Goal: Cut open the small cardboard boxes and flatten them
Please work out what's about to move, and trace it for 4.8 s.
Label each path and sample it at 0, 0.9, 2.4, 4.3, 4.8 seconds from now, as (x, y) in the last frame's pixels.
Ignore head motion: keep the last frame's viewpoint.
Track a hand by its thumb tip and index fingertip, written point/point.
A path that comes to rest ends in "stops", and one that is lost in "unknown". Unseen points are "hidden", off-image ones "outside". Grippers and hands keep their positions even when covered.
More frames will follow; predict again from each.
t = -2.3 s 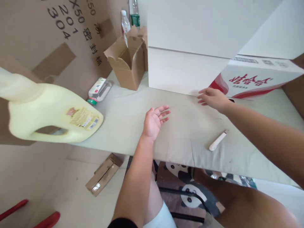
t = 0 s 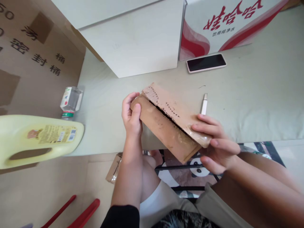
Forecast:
small taped brown cardboard box: (170, 122) (168, 120) (173, 88) (168, 116) (168, 115)
white utility knife: (204, 106) (204, 106) hidden (229, 128) (213, 144)
left hand: (137, 102)/(135, 95) (143, 113)/(145, 101) (141, 105)/(158, 114) (145, 113)/(148, 103) unknown
right hand: (201, 156)/(199, 148) (193, 147)/(187, 131) (195, 138)/(193, 121) (209, 143)/(223, 136) (213, 147)/(202, 141)

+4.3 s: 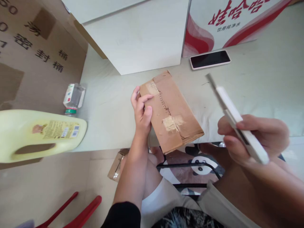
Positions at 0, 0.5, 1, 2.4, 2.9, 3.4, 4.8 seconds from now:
small taped brown cardboard box: (171, 112) (171, 112) (171, 111) (154, 109) (176, 105) (179, 103) (169, 87)
white utility knife: (237, 120) (219, 137) hidden (201, 100) (200, 98) stops
right hand: (216, 136)/(231, 128) (220, 140)/(209, 135) unknown

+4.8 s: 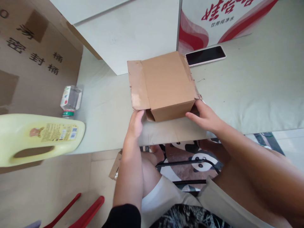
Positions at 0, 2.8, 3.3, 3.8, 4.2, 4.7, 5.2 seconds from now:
small taped brown cardboard box: (164, 85) (174, 116) (178, 131) (162, 102) (161, 91) (236, 60) outside
right hand: (185, 113)/(183, 102) (208, 100)/(208, 96) (210, 94)/(207, 104) (202, 103)/(204, 110) (194, 109)/(199, 118) (264, 107)/(263, 117) outside

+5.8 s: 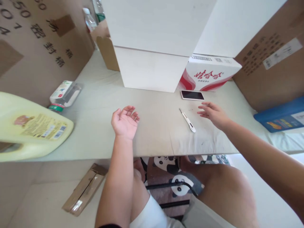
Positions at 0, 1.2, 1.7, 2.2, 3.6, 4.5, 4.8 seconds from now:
small brown cardboard box with handwriting: (106, 47) (106, 56) (110, 56) (99, 62) (189, 117) (197, 122) (197, 123)
left hand: (120, 109)/(129, 109) (87, 118)/(91, 116) (97, 116)/(101, 114) (92, 118)/(96, 117) (152, 113)/(155, 110) (167, 109)/(162, 116) (170, 108)/(161, 117)
right hand: (200, 108)/(202, 106) (102, 62)/(106, 65) (103, 52)/(108, 56) (96, 62)/(101, 66) (211, 129)/(212, 120) (206, 131)/(198, 132) (204, 130)/(197, 132)

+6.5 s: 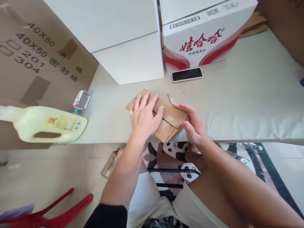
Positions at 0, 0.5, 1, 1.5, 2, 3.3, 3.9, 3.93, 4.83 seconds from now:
small brown cardboard box with handwriting: (159, 116) (145, 127) (154, 116) (151, 120) (154, 120) (173, 120) (170, 120) (170, 120) (170, 116)
white utility knife: (172, 100) (172, 100) (172, 100) (172, 100) (175, 106) (179, 106) (170, 113) (170, 113) (160, 117)
left hand: (162, 106)/(158, 96) (128, 131)/(121, 113) unknown
right hand: (182, 122)/(177, 107) (169, 120)/(163, 118) (174, 137)/(164, 122) (167, 131)/(163, 125) (178, 113)/(175, 109) (190, 110)/(186, 110) (177, 121)/(167, 119) (177, 121)/(167, 119) (168, 133)/(156, 128)

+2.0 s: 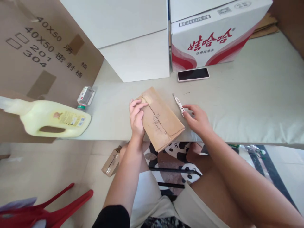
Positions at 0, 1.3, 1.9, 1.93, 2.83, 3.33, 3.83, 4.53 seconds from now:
small brown cardboard box with handwriting: (159, 119) (179, 119) (176, 119) (176, 119) (176, 115) stops
white utility knife: (181, 106) (187, 105) (178, 112) (178, 112) (169, 115) (170, 116) (169, 110) (171, 110)
left hand: (141, 110)/(147, 106) (163, 114)/(163, 108) (160, 115)/(162, 109) stops
right hand: (183, 112)/(179, 109) (198, 109)/(195, 109) (185, 120)/(174, 118) (185, 120)/(174, 117) (176, 132)/(164, 126) (175, 128)/(164, 128) (173, 129)/(170, 134) (176, 123)/(175, 130)

